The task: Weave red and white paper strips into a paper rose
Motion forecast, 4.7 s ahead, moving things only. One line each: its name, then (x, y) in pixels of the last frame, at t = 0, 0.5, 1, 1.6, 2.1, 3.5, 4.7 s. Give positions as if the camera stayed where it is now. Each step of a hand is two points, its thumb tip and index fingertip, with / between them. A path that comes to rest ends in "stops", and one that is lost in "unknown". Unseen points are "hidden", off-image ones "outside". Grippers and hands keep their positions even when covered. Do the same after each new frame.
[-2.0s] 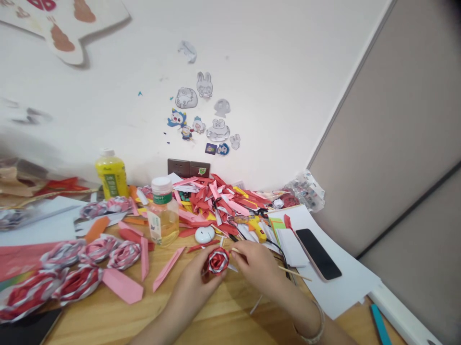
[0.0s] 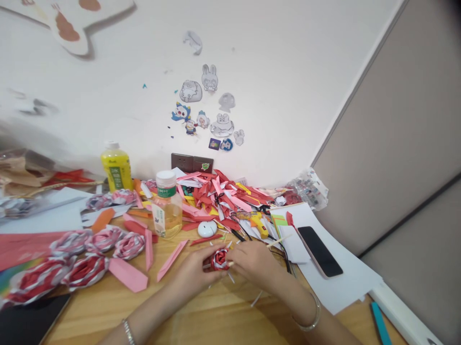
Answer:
red and white paper rose: (220, 259) (220, 262) (223, 263) (224, 259) (219, 250) (222, 254) (216, 247)
long wooden stick: (269, 244) (269, 247) (275, 252) (280, 249) (277, 243) (267, 248) (271, 240)
left hand: (228, 275)/(233, 246) (228, 276)/(234, 248) (226, 276)/(235, 251) (229, 272)/(233, 248) (222, 256)/(223, 235) (217, 263)/(225, 241) (218, 253)/(218, 233)
right hand: (229, 264)/(228, 263) (230, 263)/(231, 266) (227, 264)/(233, 262) (226, 264)/(234, 256) (236, 253)/(226, 246) (227, 267)/(217, 258) (237, 263)/(222, 249)

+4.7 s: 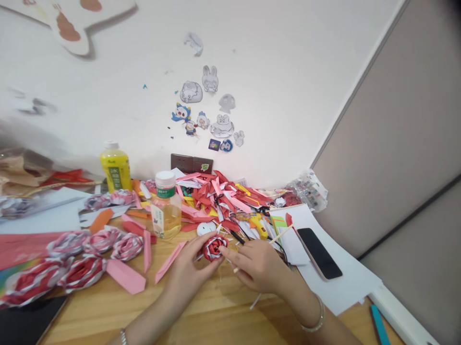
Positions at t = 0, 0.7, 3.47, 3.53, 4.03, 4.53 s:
red and white paper rose: (215, 248) (216, 249) (206, 240) (206, 242) (220, 247) (224, 273)
long wooden stick: (271, 241) (273, 242) hidden (254, 282) stops
left hand: (217, 254)/(217, 234) (217, 256)/(218, 235) (217, 252)/(212, 241) (217, 252)/(212, 242) (233, 273)/(224, 269) (216, 244)/(220, 249)

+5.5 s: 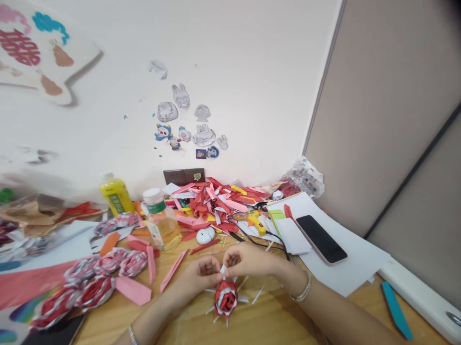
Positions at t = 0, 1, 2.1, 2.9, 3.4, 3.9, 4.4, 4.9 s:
red and white paper rose: (225, 298) (227, 292) (227, 270) (224, 271) (225, 268) (224, 268) (223, 268) (221, 264)
left hand: (227, 276)/(219, 276) (226, 276)/(220, 281) (228, 289)/(229, 259) (228, 284)/(224, 266) (224, 281)/(224, 258) (223, 277)/(225, 256) (224, 279)/(223, 257) (221, 275)/(220, 257)
right hand: (223, 278)/(224, 274) (227, 275)/(226, 272) (229, 258)/(226, 258) (231, 258)/(223, 260) (229, 252)/(227, 259) (230, 251)/(233, 260) (228, 250)/(227, 265) (228, 250)/(222, 258)

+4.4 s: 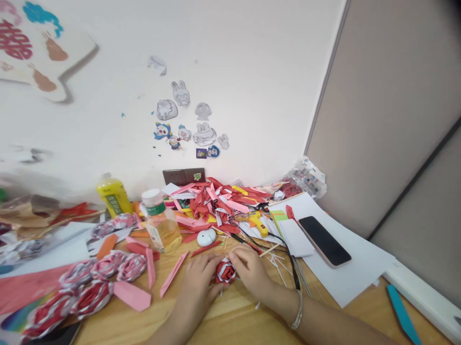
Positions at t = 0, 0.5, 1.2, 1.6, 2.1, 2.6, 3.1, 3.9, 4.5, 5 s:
left hand: (226, 282)/(225, 260) (223, 279)/(222, 260) (223, 277)/(219, 259) (225, 278)/(225, 262) (226, 281)/(229, 259) (225, 281)/(225, 262) (225, 281)/(226, 259) (228, 284)/(231, 258) (230, 284)/(234, 261) (230, 284)/(234, 261)
right hand: (230, 252)/(229, 268) (231, 252)/(224, 261) (226, 252)/(227, 249) (227, 251)/(224, 255) (226, 255)/(224, 255) (225, 255)/(225, 257) (227, 256)/(227, 255) (228, 257)/(229, 260) (230, 257)/(230, 261) (234, 259)/(232, 262)

